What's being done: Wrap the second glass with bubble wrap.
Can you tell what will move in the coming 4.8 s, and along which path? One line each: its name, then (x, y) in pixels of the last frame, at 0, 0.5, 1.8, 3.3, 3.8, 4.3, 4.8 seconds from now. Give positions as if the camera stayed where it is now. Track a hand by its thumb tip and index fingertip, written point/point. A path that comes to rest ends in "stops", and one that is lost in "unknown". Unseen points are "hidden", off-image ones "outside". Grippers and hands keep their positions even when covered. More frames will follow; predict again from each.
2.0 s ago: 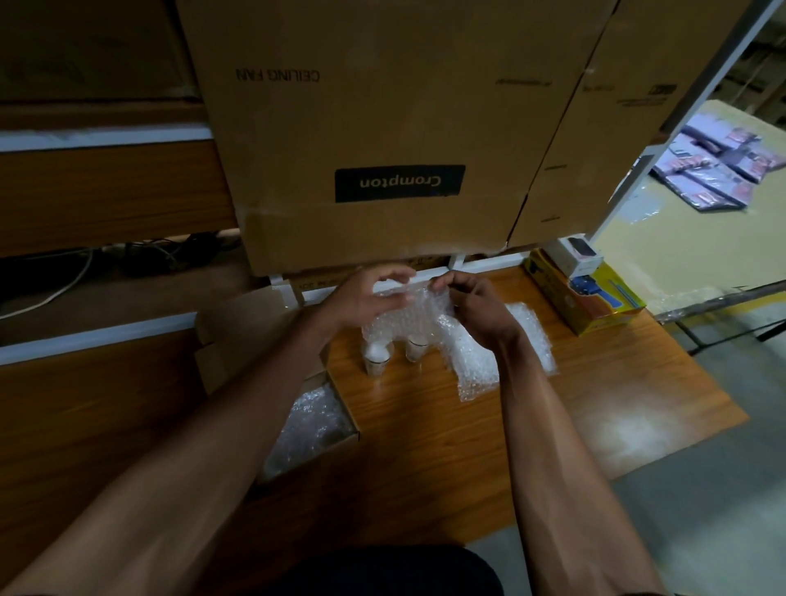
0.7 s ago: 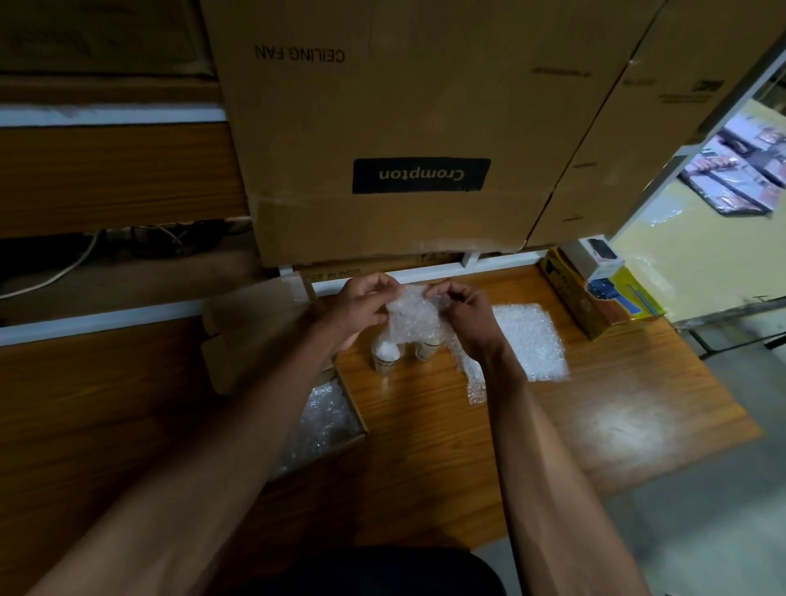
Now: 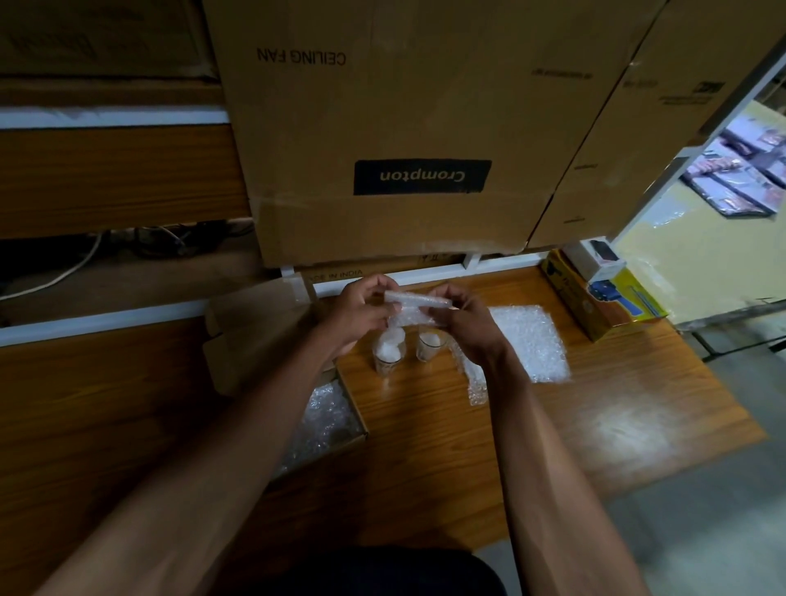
bubble wrap sheet: (414, 307) (415, 308) (436, 328) (433, 334) stops
left hand: (400, 314)/(399, 296) (392, 304)/(403, 307) (439, 330)/(440, 315) (426, 346)/(434, 331) (441, 341)/(445, 336) (438, 348)/(436, 336) (436, 349)/(440, 331)
right hand: (425, 312)/(423, 306) (432, 305)/(425, 302) (430, 356)/(443, 320) (430, 346)/(438, 322) stops

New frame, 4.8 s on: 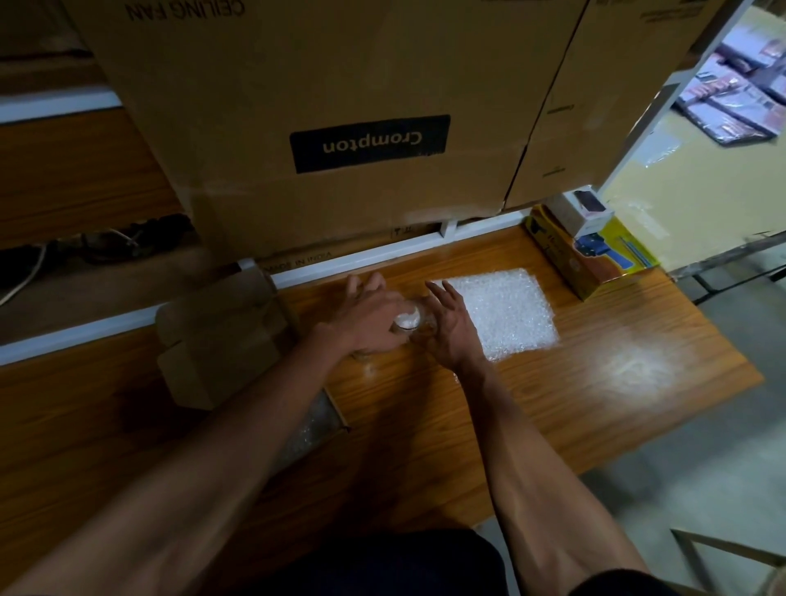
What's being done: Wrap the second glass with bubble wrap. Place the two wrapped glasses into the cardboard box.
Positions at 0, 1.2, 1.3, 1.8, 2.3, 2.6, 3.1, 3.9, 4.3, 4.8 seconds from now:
small clear glass stuffed with bubble wrap: hidden (365, 343) (367, 343) (370, 346) (370, 343) (366, 343) (367, 352) (260, 411) (270, 421) (276, 422)
small clear glass: (409, 324) (406, 330) (407, 330) (405, 341) (402, 344) (398, 345) (400, 347) (306, 395) (303, 400) (310, 397)
bubble wrap sheet: (408, 317) (405, 327) (405, 327) (403, 339) (401, 342) (396, 344) (398, 345) hidden hidden hidden
left hand: (411, 332)/(415, 312) (375, 355)/(369, 313) (373, 355)/(370, 314) (371, 360)/(370, 319) (375, 377)/(377, 340) (371, 369)/(373, 342) (371, 373)/(374, 355) (260, 447)/(250, 425) (254, 450)/(256, 431) (252, 465)/(267, 445)
right hand: (404, 328)/(418, 296) (396, 346)/(416, 316) (398, 350)/(416, 321) (395, 361)/(415, 331) (396, 361)/(412, 334) (390, 363)/(405, 329) (394, 369)/(410, 338) (289, 409)/(295, 387) (282, 411)/(281, 391) (296, 399)/(291, 380)

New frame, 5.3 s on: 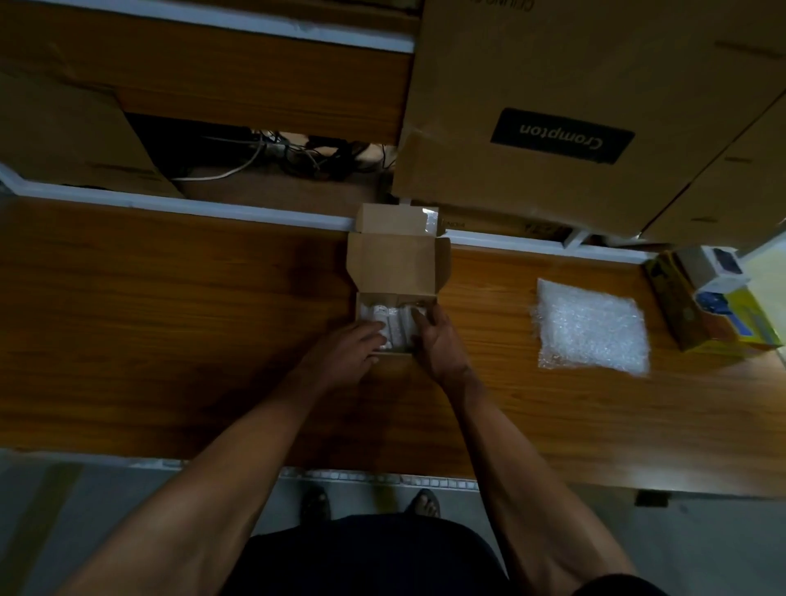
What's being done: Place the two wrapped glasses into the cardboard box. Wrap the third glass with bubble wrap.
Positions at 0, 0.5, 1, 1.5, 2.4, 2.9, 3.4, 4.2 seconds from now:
small clear glass stuffed with bubble wrap: (381, 327) (420, 322) (435, 324) stops
small clear glass: (409, 326) (448, 325) (461, 328) stops
left hand: (373, 361)/(381, 340) (399, 342)/(427, 328) (424, 346)/(443, 324) (434, 352)/(446, 326) (559, 326)/(554, 310) (569, 319)/(556, 306) (570, 315)/(566, 309) (560, 317)/(554, 303)
right hand: (409, 343)/(411, 304) (452, 334)/(451, 305) (466, 345)/(471, 313) (467, 344)/(478, 319) (588, 347)/(600, 328) (576, 346)/(591, 326) (584, 346)/(589, 334) (627, 348)/(633, 346)

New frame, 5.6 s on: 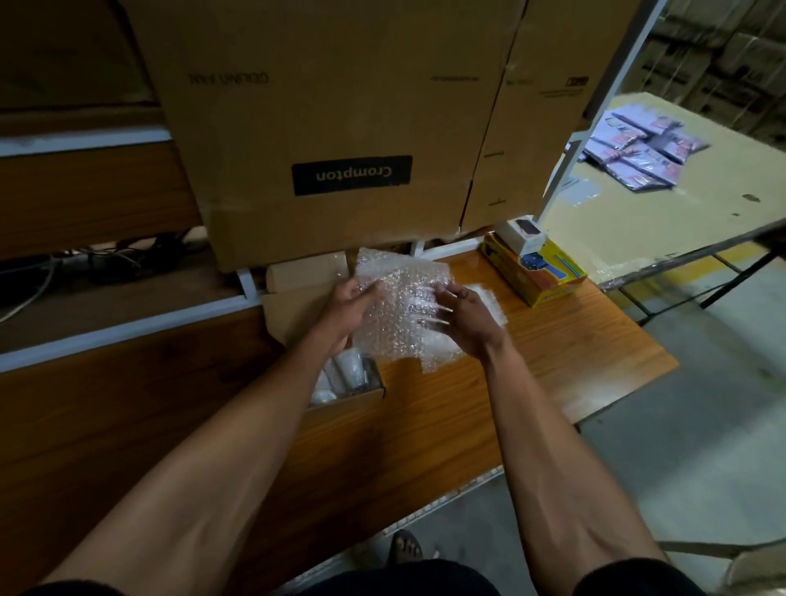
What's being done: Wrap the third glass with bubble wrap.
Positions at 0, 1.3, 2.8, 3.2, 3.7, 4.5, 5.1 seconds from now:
bubble wrap sheet: (400, 307) (343, 348) (326, 351) (327, 352) (325, 345) (325, 350) (322, 343)
left hand: (388, 280)/(371, 280) (292, 342)/(308, 336) (297, 332)/(307, 324) (285, 326)/(305, 332) (304, 340)/(297, 319) (291, 339)/(305, 338) (307, 354)/(304, 333)
right hand: (434, 291)/(425, 292) (391, 322)/(375, 328) (345, 316)/(338, 320) (354, 316)/(341, 326) (335, 333)/(336, 313) (350, 335)/(340, 337) (336, 345)/(333, 333)

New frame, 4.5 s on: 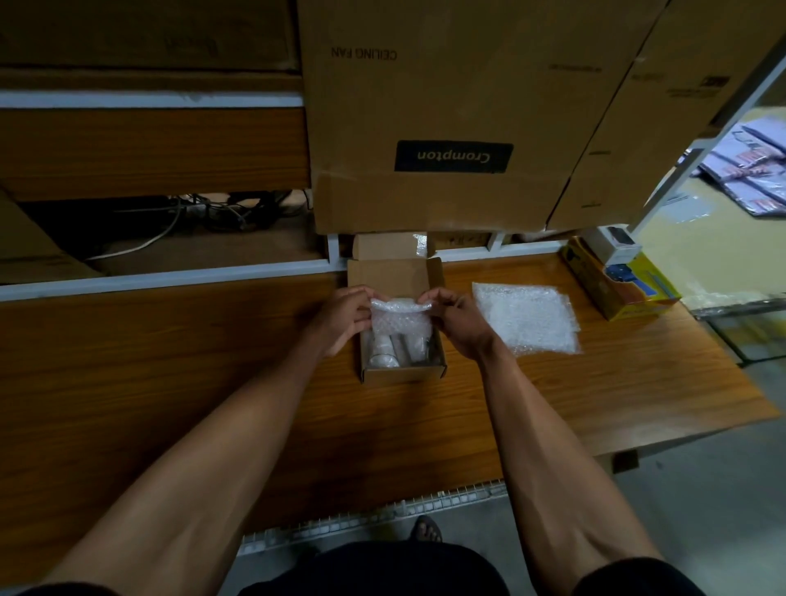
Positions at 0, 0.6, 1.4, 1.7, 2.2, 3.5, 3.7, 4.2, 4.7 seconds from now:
bubble wrap sheet: (400, 317) (399, 310) (387, 313) (394, 312) (395, 333) (404, 343) stops
left hand: (372, 301)/(385, 303) (383, 318)/(384, 298) (384, 316)/(373, 289) (392, 307)/(385, 296) (398, 324)/(383, 308) (411, 352)/(398, 324) (410, 354)/(402, 326) (381, 328)/(389, 308) (479, 316)/(488, 305)
right hand: (425, 308)/(416, 307) (411, 314)/(410, 304) (409, 325)/(403, 320) (402, 323)/(409, 315) (425, 344)/(421, 321) (422, 352)/(428, 317) (426, 352)/(430, 317) (423, 340)/(426, 317) (507, 335)/(510, 314)

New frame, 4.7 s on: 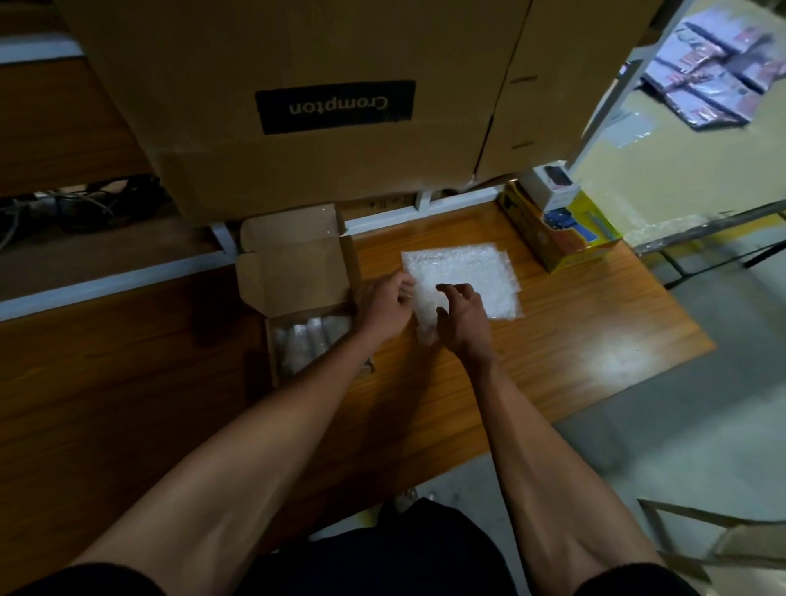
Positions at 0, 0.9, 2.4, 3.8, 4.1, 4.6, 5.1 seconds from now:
bubble wrap sheet: (461, 281) (462, 283) (349, 287) (320, 313) (310, 315) (312, 321) (316, 303)
left hand: (405, 299)/(414, 284) (435, 289)/(434, 285) (308, 272)/(306, 272) (270, 297)/(281, 288) (262, 288)/(270, 290) (275, 294)/(273, 288) (272, 303)/(273, 286)
right hand: (440, 313)/(442, 288) (457, 309)/(471, 280) (382, 293)/(391, 273) (374, 301)/(355, 277) (359, 316)/(347, 283) (326, 300)/(349, 281) (339, 286)/(336, 273)

